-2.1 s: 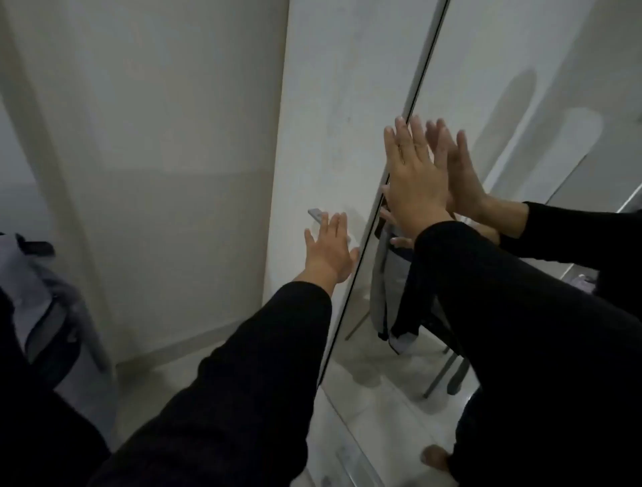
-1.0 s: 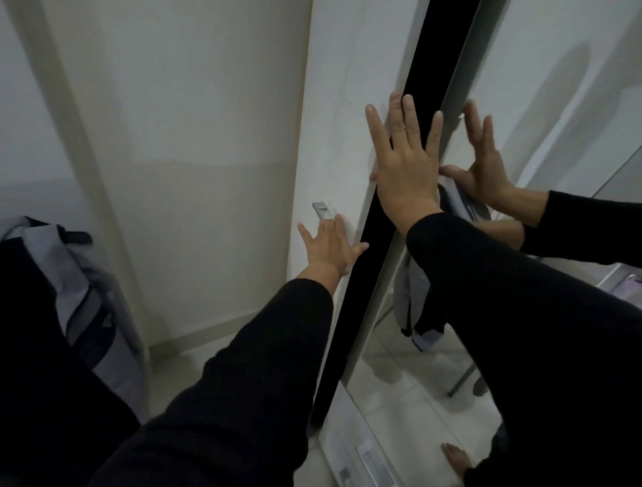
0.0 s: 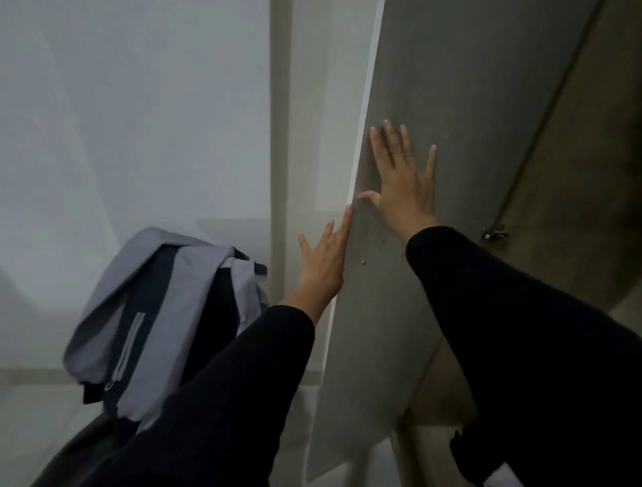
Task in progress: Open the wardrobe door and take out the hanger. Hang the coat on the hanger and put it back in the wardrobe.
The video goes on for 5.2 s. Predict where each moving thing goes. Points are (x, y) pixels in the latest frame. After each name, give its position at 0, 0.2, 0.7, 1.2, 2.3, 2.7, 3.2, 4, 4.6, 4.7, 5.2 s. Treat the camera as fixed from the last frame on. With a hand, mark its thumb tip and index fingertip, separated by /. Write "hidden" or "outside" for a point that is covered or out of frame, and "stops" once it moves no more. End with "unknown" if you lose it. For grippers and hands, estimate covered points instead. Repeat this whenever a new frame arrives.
white wardrobe door: (441, 171) (428, 165) (422, 166) (429, 161) (456, 56) stops
blue plastic hanger: hidden hidden hidden hidden outside outside outside outside outside outside (531, 54)
left hand: (343, 262)/(347, 203) (323, 239)/(328, 187) (324, 212)/(324, 172) (335, 197)/(340, 162) (543, 112)/(544, 61) outside outside outside (634, 27)/(636, 45) (601, 34)/(605, 51) (443, 76)/(449, 90)
right hand: (360, 189)/(379, 124) (349, 173)/(354, 117) (361, 150)/(353, 119) (369, 146)/(360, 117) (612, 71)/outside outside outside outside outside outside (601, 40)/outside

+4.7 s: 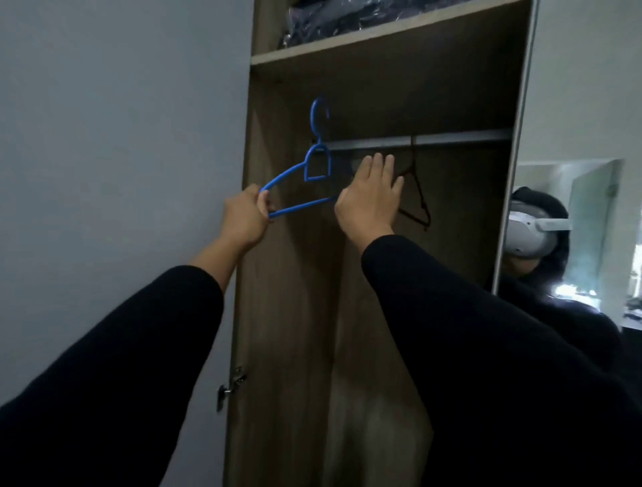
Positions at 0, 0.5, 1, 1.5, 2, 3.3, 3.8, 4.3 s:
blue plastic hanger: (318, 179) (228, 245) hidden hidden hidden hidden hidden hidden
left hand: (262, 191)/(269, 204) (86, 240)/(103, 264) unknown
right hand: (350, 185)/(373, 151) (276, 206)/(297, 169) outside unknown

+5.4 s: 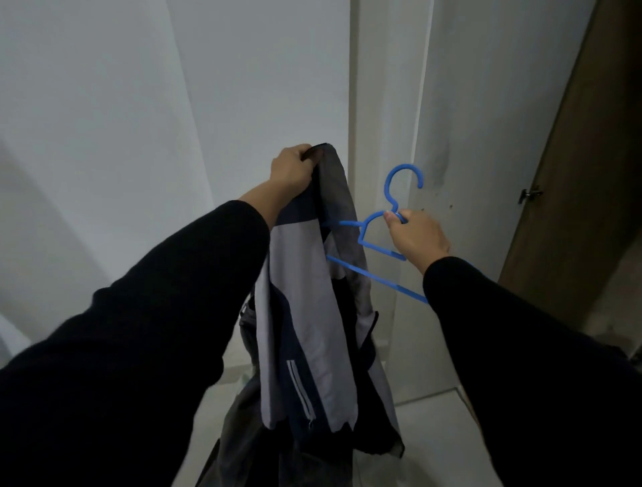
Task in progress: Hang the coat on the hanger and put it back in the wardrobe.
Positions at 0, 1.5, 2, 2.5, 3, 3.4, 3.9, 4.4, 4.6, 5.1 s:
blue plastic hanger: (379, 241) (341, 178) (344, 185) (333, 194) (344, 186) (344, 177) (347, 178) (325, 134) (317, 136) (338, 131)
grey and navy jacket: (316, 311) (333, 268) (333, 275) (340, 277) (350, 280) (344, 281) (323, 284) (325, 272) (330, 268) (340, 256)
left hand: (316, 150)/(319, 163) (324, 136)/(335, 141) (324, 134)/(337, 144) (313, 148)/(323, 154) (330, 137)/(334, 132) (328, 148)/(319, 129) (337, 137)/(320, 134) (315, 112)/(301, 116) (303, 107)/(286, 116) (325, 150)/(291, 116)
right hand: (391, 209)/(396, 233) (362, 139)/(351, 162) (333, 215)/(342, 218) (377, 174)/(372, 181) (356, 210)/(367, 197) (365, 184)/(377, 183) (400, 185)/(403, 185) (350, 180)/(340, 174) (361, 139)/(366, 121) (377, 130)/(381, 140)

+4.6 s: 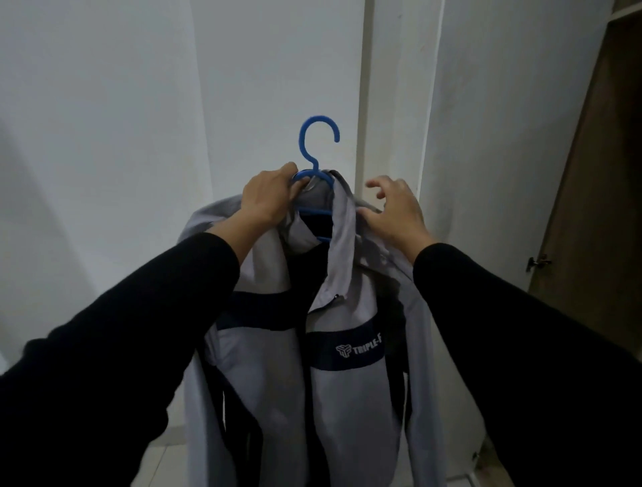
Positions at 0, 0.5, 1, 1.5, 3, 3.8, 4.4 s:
blue plastic hanger: (316, 201) (335, 198) (350, 212) (362, 197) (488, 192) (590, 172) (609, 152)
grey and navy jacket: (311, 341) (324, 330) (340, 332) (347, 326) (449, 316) (547, 266) (557, 223)
left hand: (303, 175)/(288, 181) (322, 215)/(292, 182) (304, 160)/(308, 173) (333, 177)/(317, 169) (418, 174)/(402, 186) (528, 160)/(510, 168) (567, 140)/(558, 143)
right hand: (357, 207)/(363, 191) (373, 199)/(376, 209) (381, 206)/(382, 222) (403, 182)/(404, 199) (542, 192)/(532, 204) (636, 173)/(629, 179) outside

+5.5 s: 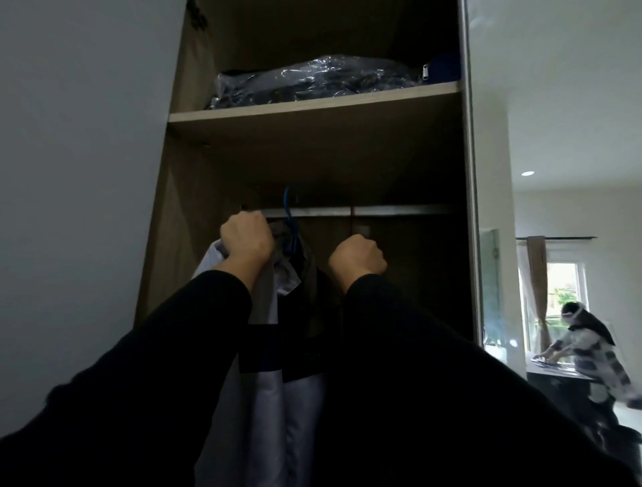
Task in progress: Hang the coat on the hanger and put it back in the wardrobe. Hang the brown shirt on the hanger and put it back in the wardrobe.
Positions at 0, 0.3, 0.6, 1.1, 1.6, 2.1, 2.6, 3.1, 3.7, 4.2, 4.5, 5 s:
grey and navy jacket: (276, 356) (280, 348) (279, 353) (269, 360) (251, 458) stops
red plastic hanger: (352, 226) (352, 226) (352, 226) (328, 250) (266, 253) (209, 340) hidden hidden hidden hidden hidden hidden
left hand: (255, 226)/(253, 230) (261, 224)/(260, 231) (269, 238)/(268, 242) (270, 248)/(269, 246) (295, 262)/(288, 278) (211, 284)/(208, 292) outside unknown
right hand: (349, 251)/(351, 253) (337, 254)/(338, 259) (336, 263)/(338, 269) (327, 272)/(331, 275) (274, 306)/(296, 284) (287, 316)/(318, 278) outside/(120, 459) unknown

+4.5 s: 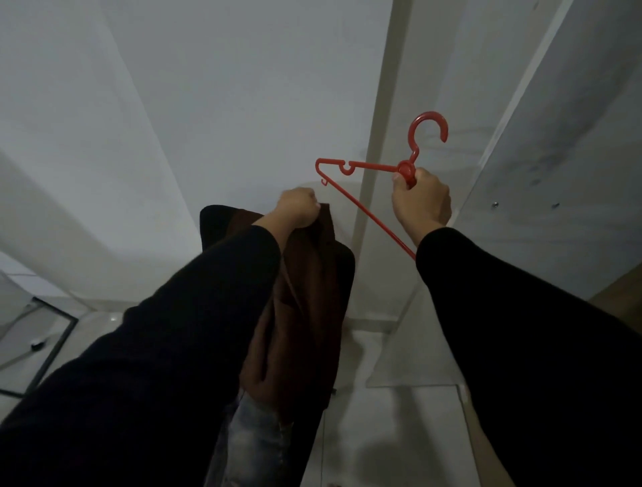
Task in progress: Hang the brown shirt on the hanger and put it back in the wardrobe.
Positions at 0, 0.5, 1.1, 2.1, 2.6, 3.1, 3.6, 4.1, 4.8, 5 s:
red plastic hanger: (386, 193) (359, 207) (388, 191) (333, 207) (330, 38) hidden hidden hidden hidden hidden
brown shirt: (301, 311) (288, 317) (301, 320) (295, 309) (307, 329) (344, 360) (295, 451) outside outside outside
left hand: (315, 201)/(311, 205) (292, 251)/(294, 260) (335, 213)/(310, 207) (288, 157)/(293, 156) (294, 247)/(260, 246) (250, 223)/(261, 226) unknown
right hand: (401, 170)/(401, 181) (372, 179)/(376, 191) (404, 167)/(407, 174) (299, 189)/(308, 201) (352, 65)/(351, 50) outside unknown

